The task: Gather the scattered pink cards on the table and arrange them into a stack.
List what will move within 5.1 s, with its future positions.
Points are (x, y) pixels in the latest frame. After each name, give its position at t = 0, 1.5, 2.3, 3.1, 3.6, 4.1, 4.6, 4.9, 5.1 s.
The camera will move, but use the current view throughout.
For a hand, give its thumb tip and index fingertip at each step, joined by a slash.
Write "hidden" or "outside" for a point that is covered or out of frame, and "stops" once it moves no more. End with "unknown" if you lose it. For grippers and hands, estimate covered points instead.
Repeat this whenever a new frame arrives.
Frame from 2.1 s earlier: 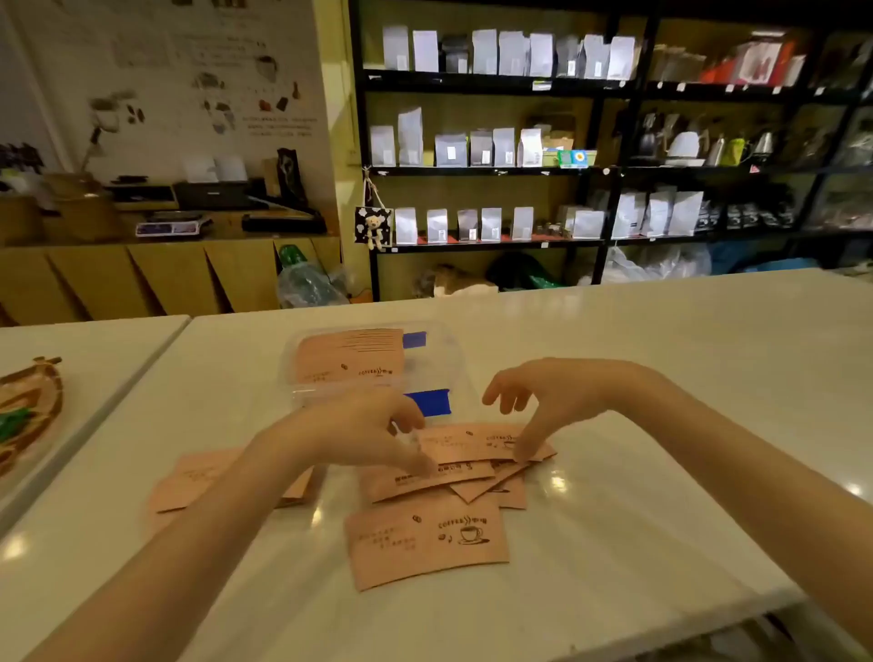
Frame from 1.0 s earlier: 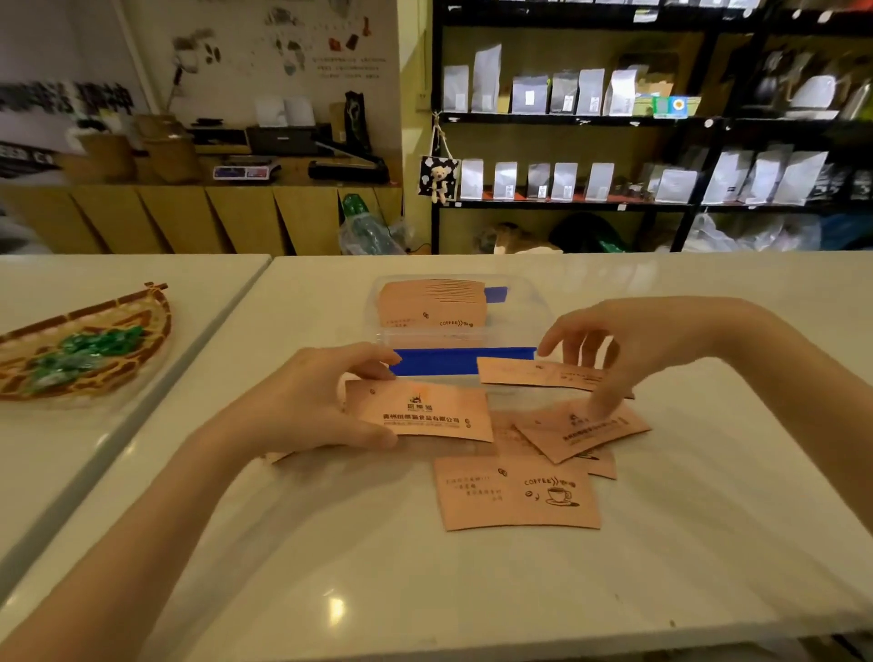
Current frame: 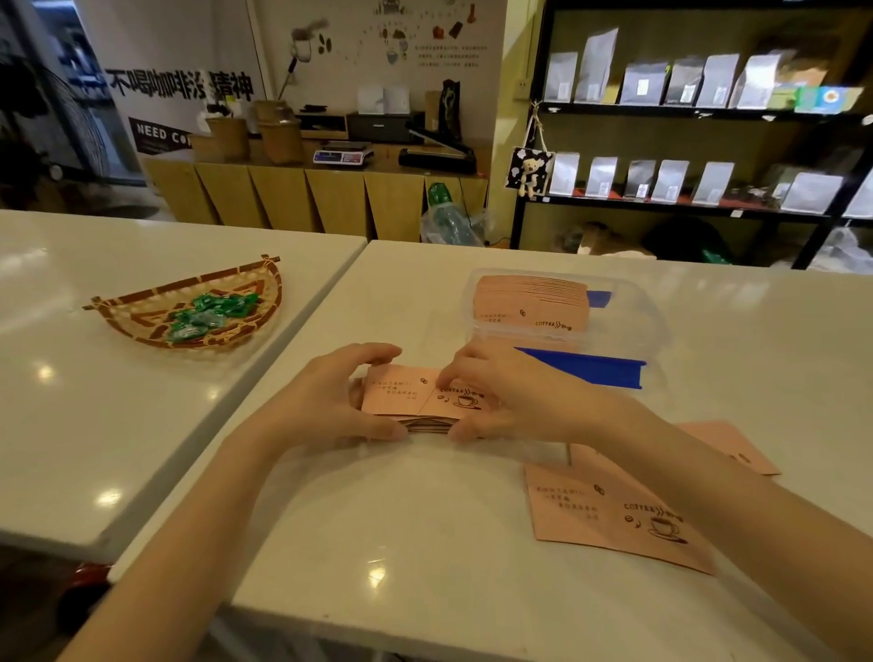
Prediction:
pink card with coffee cup drawing: (617, 516) (621, 509) (422, 388) hidden hidden hidden hidden hidden hidden
pink card with printed text: (713, 446) (687, 444) (461, 355) (442, 382) (431, 381) (431, 381) hidden hidden hidden
pink card with coffee cup drawing: (591, 459) (591, 459) (591, 459) (591, 459) (591, 459) (641, 460) (533, 379) (450, 370) (428, 379)
left hand: (411, 428)/(407, 342) (610, 535)/(648, 443) (415, 408)/(418, 323) (459, 397)/(452, 336) (640, 476)/(648, 413) (652, 482)/(651, 422) (535, 409)/(540, 344) (442, 390)/(447, 347) (414, 399)/(422, 358)
right hand: (440, 429)/(423, 378) (688, 473)/(666, 420) (455, 379)/(465, 338) (456, 389)/(456, 352) (648, 443)/(636, 400) (684, 501)/(664, 446) (570, 411)/(556, 371) (477, 390)/(468, 353) (450, 400)/(443, 364)

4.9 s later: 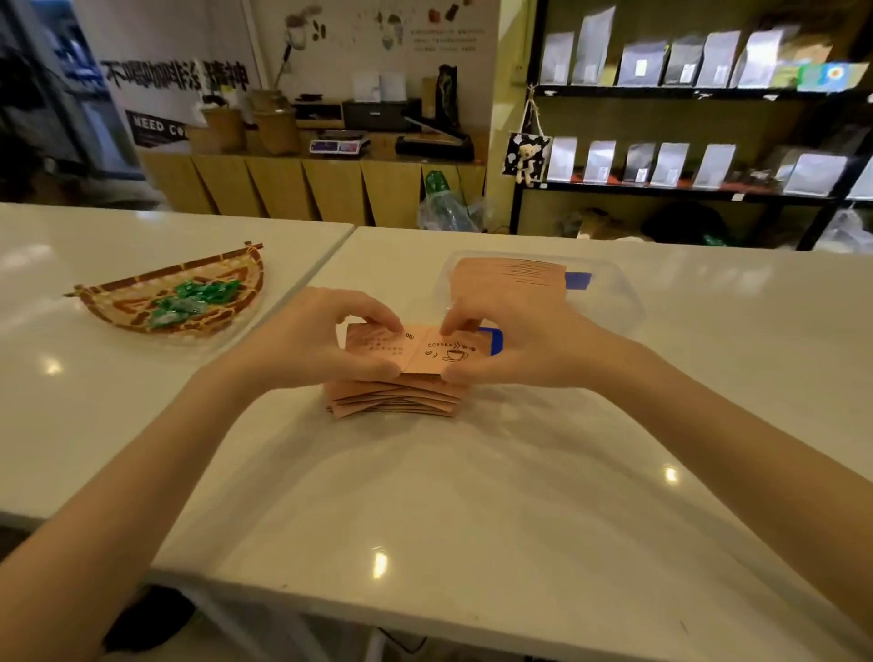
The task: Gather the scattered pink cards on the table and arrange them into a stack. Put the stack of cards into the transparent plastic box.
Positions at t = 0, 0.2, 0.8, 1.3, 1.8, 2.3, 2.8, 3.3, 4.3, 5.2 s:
pink card with coffee cup drawing: (417, 349) (397, 359) (394, 365) hidden hidden hidden hidden hidden hidden hidden
stack of pink cards: (397, 390) (397, 390) (397, 390) (396, 376) (395, 379) (444, 396) (552, 386) stops
left hand: (406, 369)/(413, 326) (379, 378)/(389, 338) (355, 347)/(344, 329) (378, 373)/(345, 354) (368, 384)/(340, 351) (412, 409)/(412, 351) (514, 409)/(517, 356) (542, 424)/(538, 350) (537, 433)/(525, 368) (518, 412)/(516, 362)
right hand: (438, 368)/(433, 332) (413, 378)/(409, 344) (449, 344)/(454, 336) (429, 370)/(460, 392) (425, 382)/(445, 372) (484, 425)/(498, 382) (588, 414)/(589, 358) (566, 428)/(568, 350) (570, 438)/(584, 360) (577, 418)/(585, 368)

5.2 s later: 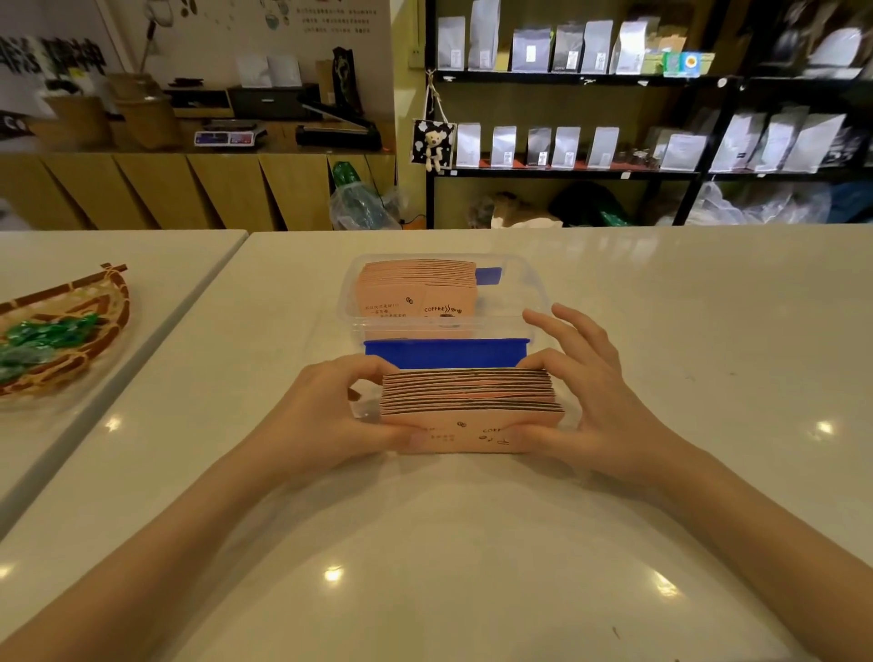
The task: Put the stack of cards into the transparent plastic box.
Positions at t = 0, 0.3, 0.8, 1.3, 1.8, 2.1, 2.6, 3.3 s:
stack of pink cards: (469, 408) (469, 408) (469, 402) (428, 267) (418, 303) stops
left hand: (437, 439)/(430, 380) (431, 427)/(426, 380) (421, 424)/(422, 363) (379, 267)/(378, 236) (382, 312)/(380, 292) (383, 320)/(383, 295) (386, 316)/(386, 278) (380, 308)/(376, 279)
right hand: (499, 434)/(502, 376) (507, 422)/(505, 375) (512, 425)/(503, 373) (465, 269)/(469, 239) (447, 308)/(446, 293) (448, 315)/(445, 296) (446, 315)/(433, 279) (482, 297)/(482, 287)

